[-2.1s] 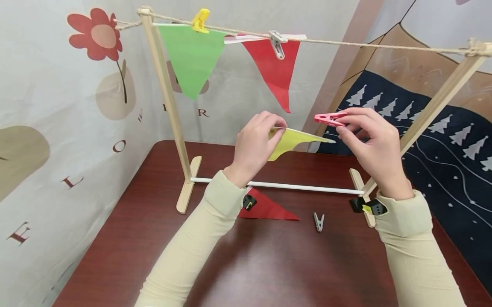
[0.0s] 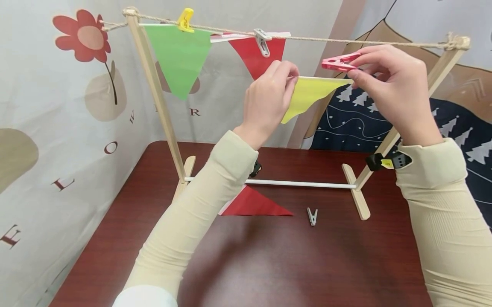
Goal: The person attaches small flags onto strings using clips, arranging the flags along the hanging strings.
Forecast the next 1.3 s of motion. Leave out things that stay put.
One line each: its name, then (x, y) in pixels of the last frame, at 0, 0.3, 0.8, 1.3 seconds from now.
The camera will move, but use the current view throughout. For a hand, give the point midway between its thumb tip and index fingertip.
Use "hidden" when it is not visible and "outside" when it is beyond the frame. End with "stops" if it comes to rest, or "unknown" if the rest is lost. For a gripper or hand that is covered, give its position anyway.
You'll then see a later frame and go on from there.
yellow triangular flag: (307, 94) (309, 86) (316, 79) (322, 66)
red clothespin: (339, 63) (343, 57) (348, 46) (355, 37)
left hand: (290, 77) (291, 67) (300, 57) (302, 47)
right hand: (345, 66) (350, 58) (358, 45) (366, 31)

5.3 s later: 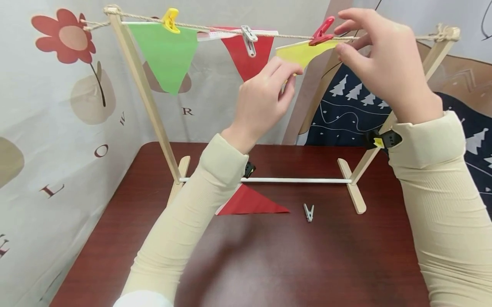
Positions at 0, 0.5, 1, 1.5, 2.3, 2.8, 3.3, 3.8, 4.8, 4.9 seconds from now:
left hand: (292, 76) (279, 87) (265, 102) (248, 114) (220, 128) (214, 138) (198, 148) (198, 159) (215, 176) (216, 176)
right hand: (332, 28) (345, 40) (351, 62) (348, 89) (329, 145) (325, 160) (326, 167) (319, 176) (309, 190) (308, 192)

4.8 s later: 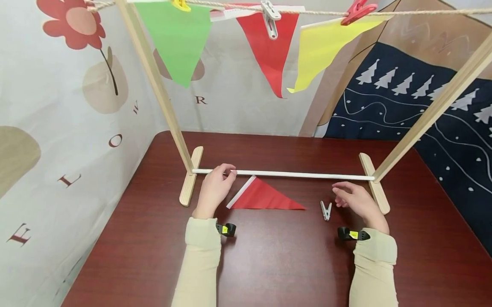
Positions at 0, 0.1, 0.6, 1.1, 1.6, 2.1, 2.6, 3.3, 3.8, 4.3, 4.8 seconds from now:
gray clothespin: (326, 211) (326, 211) (326, 211) (323, 210) (321, 206) (321, 205) (322, 204) (323, 205) (325, 199) (327, 204) (324, 203)
left hand: (228, 170) (229, 170) (233, 184) (230, 194) (231, 193) (231, 196) (229, 192) stops
right hand: (328, 188) (327, 190) (323, 197) (320, 202) (320, 200) (320, 196) (320, 196) (319, 198) (322, 191) (319, 195) (320, 194)

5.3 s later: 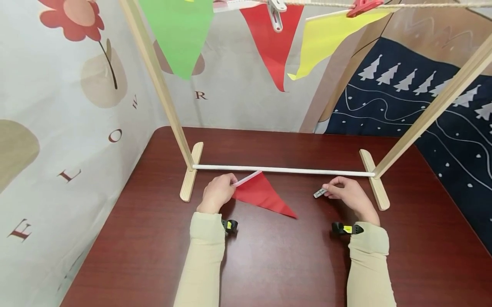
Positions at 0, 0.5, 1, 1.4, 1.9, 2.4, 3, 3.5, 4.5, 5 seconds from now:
red triangular flag: (262, 194) (261, 192) (262, 193) (267, 194) (274, 198) (273, 195) (272, 194) (269, 182) (285, 175) (288, 172)
gray clothespin: (321, 193) (319, 193) (318, 190) (321, 185) (322, 181) (323, 179) (323, 176) (325, 174) (356, 156) (358, 151)
left hand: (229, 186) (228, 184) (232, 181) (240, 180) (249, 181) (247, 178) (248, 179) (247, 169) (259, 157) (267, 152)
right hand: (319, 188) (320, 194) (320, 192) (322, 186) (323, 181) (324, 179) (324, 176) (326, 174) (358, 158) (361, 151)

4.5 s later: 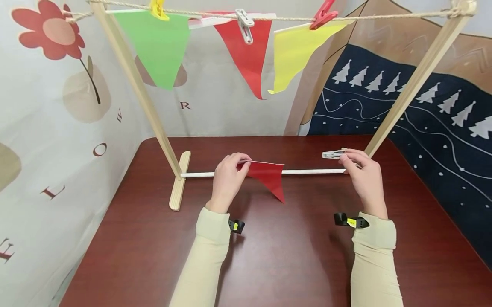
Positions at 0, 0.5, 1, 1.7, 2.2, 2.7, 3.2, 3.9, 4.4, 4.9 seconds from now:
red triangular flag: (269, 177) (271, 173) (276, 172) (275, 172) (282, 167) (289, 158) (294, 154) (300, 142) (296, 139) (308, 125)
gray clothespin: (333, 154) (334, 149) (329, 145) (326, 141) (332, 131) (329, 129) (329, 128) (336, 114) (342, 103) (351, 92)
left hand: (243, 161) (251, 155) (257, 155) (265, 154) (272, 150) (277, 144) (279, 141) (288, 126) (294, 120) (306, 107)
right hand: (335, 155) (337, 149) (333, 145) (330, 142) (336, 133) (334, 130) (332, 127) (335, 114) (344, 103) (359, 86)

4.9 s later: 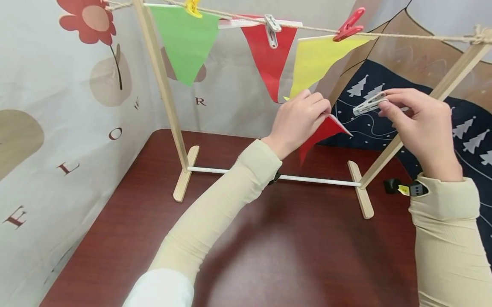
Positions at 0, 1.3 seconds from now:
red triangular flag: (321, 132) (367, 103)
gray clothespin: (368, 105) (418, 63)
left hand: (322, 115) (358, 77)
right hand: (376, 99) (428, 60)

